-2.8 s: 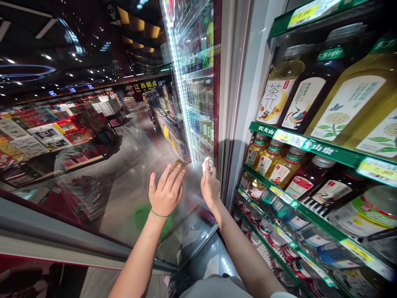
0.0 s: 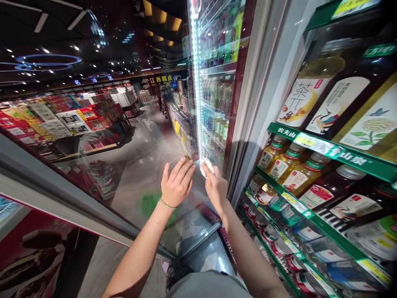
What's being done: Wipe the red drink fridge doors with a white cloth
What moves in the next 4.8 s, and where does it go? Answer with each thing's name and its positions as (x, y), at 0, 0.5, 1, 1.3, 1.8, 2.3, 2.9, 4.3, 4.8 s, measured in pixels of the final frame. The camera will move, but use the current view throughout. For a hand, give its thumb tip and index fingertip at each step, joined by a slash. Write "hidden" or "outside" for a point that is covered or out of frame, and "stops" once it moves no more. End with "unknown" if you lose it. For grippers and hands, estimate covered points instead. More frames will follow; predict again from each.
white cloth: (207, 166) (204, 164) (196, 170) (199, 168) (190, 171) (202, 167) (201, 169) (222, 162) (230, 157)
glass fridge door: (155, 141) (155, 144) (154, 150) (155, 153) (156, 152) (158, 147) (157, 148) (174, 140) (176, 136)
left hand: (189, 176)/(196, 167) (182, 182)/(190, 172) (174, 190)/(178, 177) (172, 192)/(174, 176) (170, 191)/(173, 176) (172, 191)/(174, 175) (172, 190)/(176, 175) (201, 178)/(207, 165) (201, 176)/(206, 164)
right hand: (212, 174)/(202, 162) (209, 175)/(199, 163) (203, 178)/(194, 166) (201, 178)/(192, 167) (196, 179)/(187, 169) (203, 179)/(196, 166) (204, 181)/(196, 168) (221, 170)/(219, 157) (228, 168)/(229, 154)

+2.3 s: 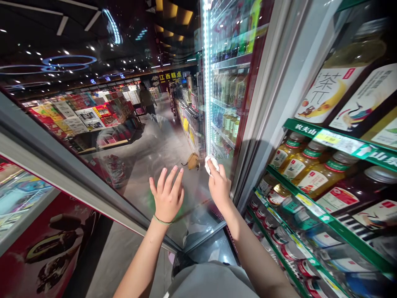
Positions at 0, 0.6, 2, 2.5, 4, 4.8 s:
white cloth: (211, 163) (209, 165) (231, 159) (240, 155) (239, 162) (227, 167)
glass fridge door: (167, 142) (167, 142) (183, 136) (186, 131) (180, 133) (185, 124)
left hand: (180, 186)/(183, 170) (181, 185)/(185, 170) (209, 174)/(216, 162) (209, 172)/(215, 160) (196, 186)/(197, 175) (196, 177)/(194, 169)
right hand: (212, 175)/(204, 162) (212, 177)/(205, 164) (230, 168)/(228, 154) (237, 166)/(238, 152) (234, 172)/(236, 159) (227, 174)/(224, 163)

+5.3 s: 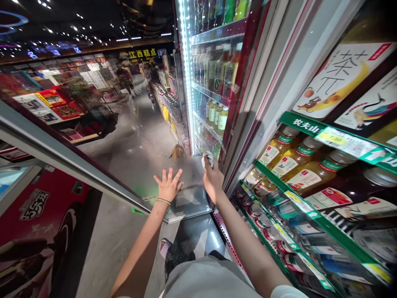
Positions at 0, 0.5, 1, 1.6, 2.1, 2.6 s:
white cloth: (208, 161) (206, 166) (198, 165) (201, 165) (190, 165) (190, 166)
glass fridge door: (158, 116) (159, 118) (156, 121) (156, 121) (153, 120) (149, 122)
left hand: (181, 183)/(179, 172) (181, 185)/(180, 173) (182, 186)/(180, 173) (182, 186)/(181, 174) (182, 187)/(182, 174) (161, 188)/(148, 176)
right hand: (207, 172)/(203, 159) (206, 174)/(202, 161) (200, 175)/(196, 162) (200, 172)/(195, 160) (194, 173)/(187, 162) (193, 176)/(185, 164)

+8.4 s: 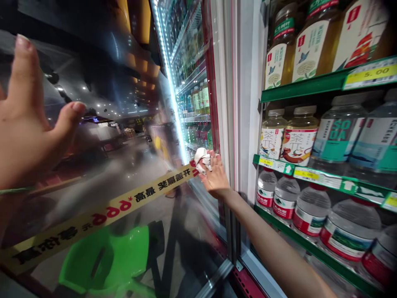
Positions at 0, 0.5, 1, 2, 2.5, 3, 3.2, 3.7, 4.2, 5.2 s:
white cloth: (202, 159) (209, 142) (180, 120) (169, 104) (163, 50) (111, 14) (128, 29) outside outside hidden
glass fridge door: hidden hidden hidden (41, 102) (43, 93) (52, 95) (57, 90) (65, 99) (71, 94) (35, 88)
right hand: (198, 168)/(194, 153) (197, 161)/(199, 142) (180, 147)/(177, 123) (166, 123)/(155, 96) (156, 91)/(148, 61) (124, 64)/(110, 28) (123, 59)/(110, 31) (85, 6)/outside outside unknown

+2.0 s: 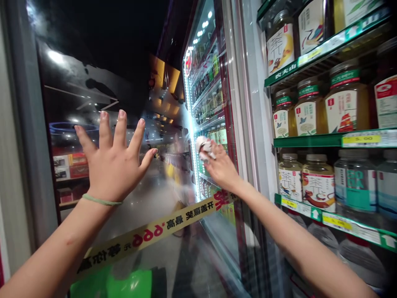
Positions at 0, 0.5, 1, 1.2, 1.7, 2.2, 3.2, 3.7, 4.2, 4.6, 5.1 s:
white cloth: (204, 147) (204, 117) (180, 103) (187, 108) (173, 78) (136, 72) (87, 57) (58, 62) (64, 123) (69, 123) (71, 112)
glass fridge door: (143, 149) (144, 143) (147, 144) (150, 142) (152, 147) (157, 145) (145, 143) (145, 133) (152, 140) stops
left hand: (155, 150)/(145, 120) (152, 151)/(146, 120) (152, 149)/(144, 120) (153, 149)/(145, 119) (150, 149)/(139, 119) (135, 149)/(133, 125) (89, 159)/(95, 138) (80, 184)/(90, 160) (102, 210)/(106, 185) (106, 215)/(105, 190) (109, 214)/(106, 190)
right hand: (200, 160)/(195, 142) (197, 139)/(193, 121) (181, 125)/(177, 107) (181, 122)/(176, 108) (169, 100)/(164, 83) (147, 93)/(137, 75) (97, 84)/(68, 54) (84, 99)/(55, 74) (87, 131)/(56, 116) (86, 136)/(51, 119) (92, 142)/(59, 130)

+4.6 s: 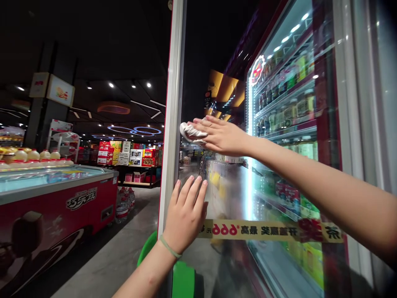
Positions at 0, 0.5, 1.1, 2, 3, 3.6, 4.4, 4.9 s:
white cloth: (191, 132) (193, 124) (194, 148) (224, 137) (256, 147) (281, 180) (268, 192) (261, 165)
glass fridge door: (245, 149) (245, 148) (243, 150) (248, 154) (249, 159) (244, 164) (248, 169) (246, 167)
left hand: (204, 201)/(207, 182) (205, 201)/(207, 182) (203, 202)/(208, 185) (202, 203)/(210, 188) (227, 216)/(236, 199) (234, 220)/(243, 201) (225, 223)/(236, 205) (213, 219)/(225, 201)
right hand: (198, 141)/(183, 129) (200, 145)/(185, 136) (202, 157)/(185, 148) (226, 153)/(213, 139) (256, 169)/(249, 150) (274, 191)/(276, 169) (263, 202)/(269, 182) (252, 188)/(257, 167)

